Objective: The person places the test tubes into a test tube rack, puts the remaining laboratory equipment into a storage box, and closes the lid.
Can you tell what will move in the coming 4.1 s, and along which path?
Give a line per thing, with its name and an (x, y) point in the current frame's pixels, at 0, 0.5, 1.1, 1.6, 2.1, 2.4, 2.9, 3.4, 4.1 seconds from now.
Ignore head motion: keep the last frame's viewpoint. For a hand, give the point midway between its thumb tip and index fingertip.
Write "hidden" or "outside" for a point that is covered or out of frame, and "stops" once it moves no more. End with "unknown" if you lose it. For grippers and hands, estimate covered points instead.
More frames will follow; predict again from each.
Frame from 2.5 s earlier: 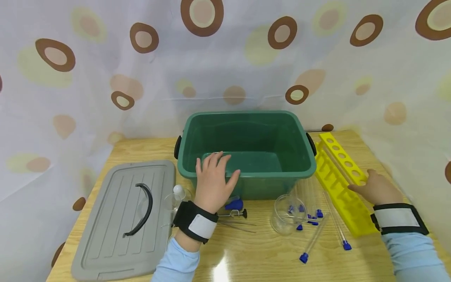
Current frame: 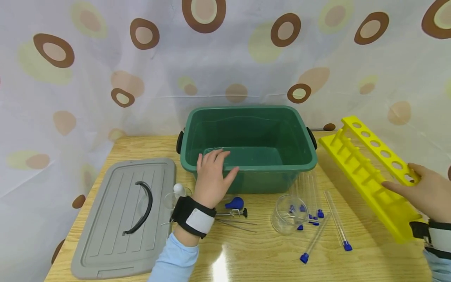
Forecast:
yellow test tube rack: (376, 179) (358, 199) (330, 232) (280, 257) (277, 259) (276, 262) (273, 257) (275, 245) (271, 228)
left hand: (238, 160) (211, 159) (203, 165) (229, 221) (235, 232) (233, 232) (232, 230) (232, 219) (227, 203)

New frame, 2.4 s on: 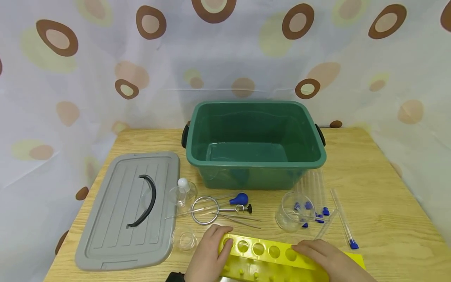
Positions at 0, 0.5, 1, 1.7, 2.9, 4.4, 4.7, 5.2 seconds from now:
yellow test tube rack: (285, 261) (282, 256) (283, 244) (279, 227) stops
clear test tube with blue cap: (343, 219) (343, 219) (343, 219) (343, 219) (371, 216) (296, 176) (271, 179) (239, 192)
left hand: (238, 229) (238, 227) (238, 215) (232, 199) (229, 199) stops
right hand: (297, 261) (293, 255) (295, 242) (294, 224) (386, 239) (311, 163) (279, 166) (246, 179)

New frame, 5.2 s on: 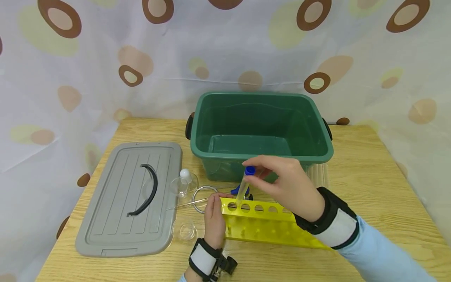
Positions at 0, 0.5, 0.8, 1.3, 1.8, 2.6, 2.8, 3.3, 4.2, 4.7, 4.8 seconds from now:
clear test tube with blue cap: (244, 187) (237, 191) (236, 195) (234, 199) (233, 202) (232, 206) stops
right hand: (250, 174) (241, 177) (240, 181) (237, 184) (235, 188) (235, 192) (235, 193) (286, 179) (338, 215) stops

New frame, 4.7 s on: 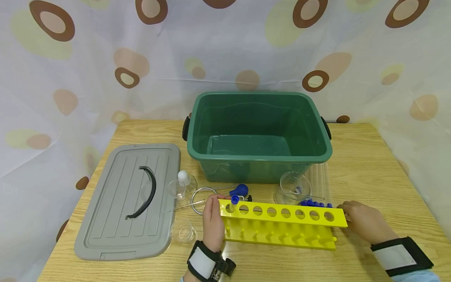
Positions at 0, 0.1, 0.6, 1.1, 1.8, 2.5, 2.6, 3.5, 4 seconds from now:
clear test tube with blue cap: (346, 215) (348, 215) (356, 201) (386, 180) (415, 182) (322, 193) (313, 192) (277, 194) (250, 196)
right hand: (339, 214) (340, 214) (360, 205) (378, 189) (382, 181) (320, 184) (313, 183) (285, 179) (253, 183)

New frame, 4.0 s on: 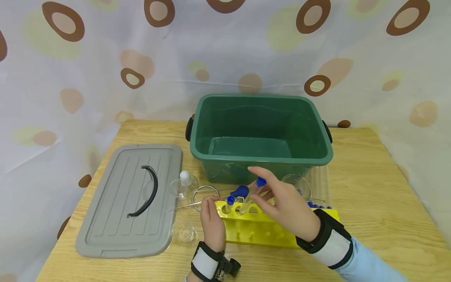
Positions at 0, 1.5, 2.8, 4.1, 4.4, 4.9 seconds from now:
clear test tube with blue cap: (252, 197) (238, 205) stops
clear test tube with blue cap: (327, 186) (327, 186) (327, 186) (330, 189) (340, 189) (366, 188)
right hand: (254, 183) (239, 194) (238, 196) (333, 189) (343, 185) (362, 180)

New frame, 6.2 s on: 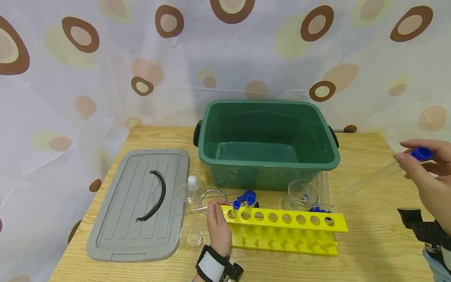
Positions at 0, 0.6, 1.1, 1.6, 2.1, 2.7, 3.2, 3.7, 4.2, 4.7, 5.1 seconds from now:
clear test tube with blue cap: (386, 172) (326, 178) (283, 192) (267, 200) (264, 202) (262, 205) (261, 208) (261, 210) (260, 213) (261, 218) (261, 218)
right hand: (398, 148) (330, 160) (283, 179) (266, 187) (262, 189) (260, 192) (260, 194) (259, 197) (258, 202) (309, 169) (341, 192)

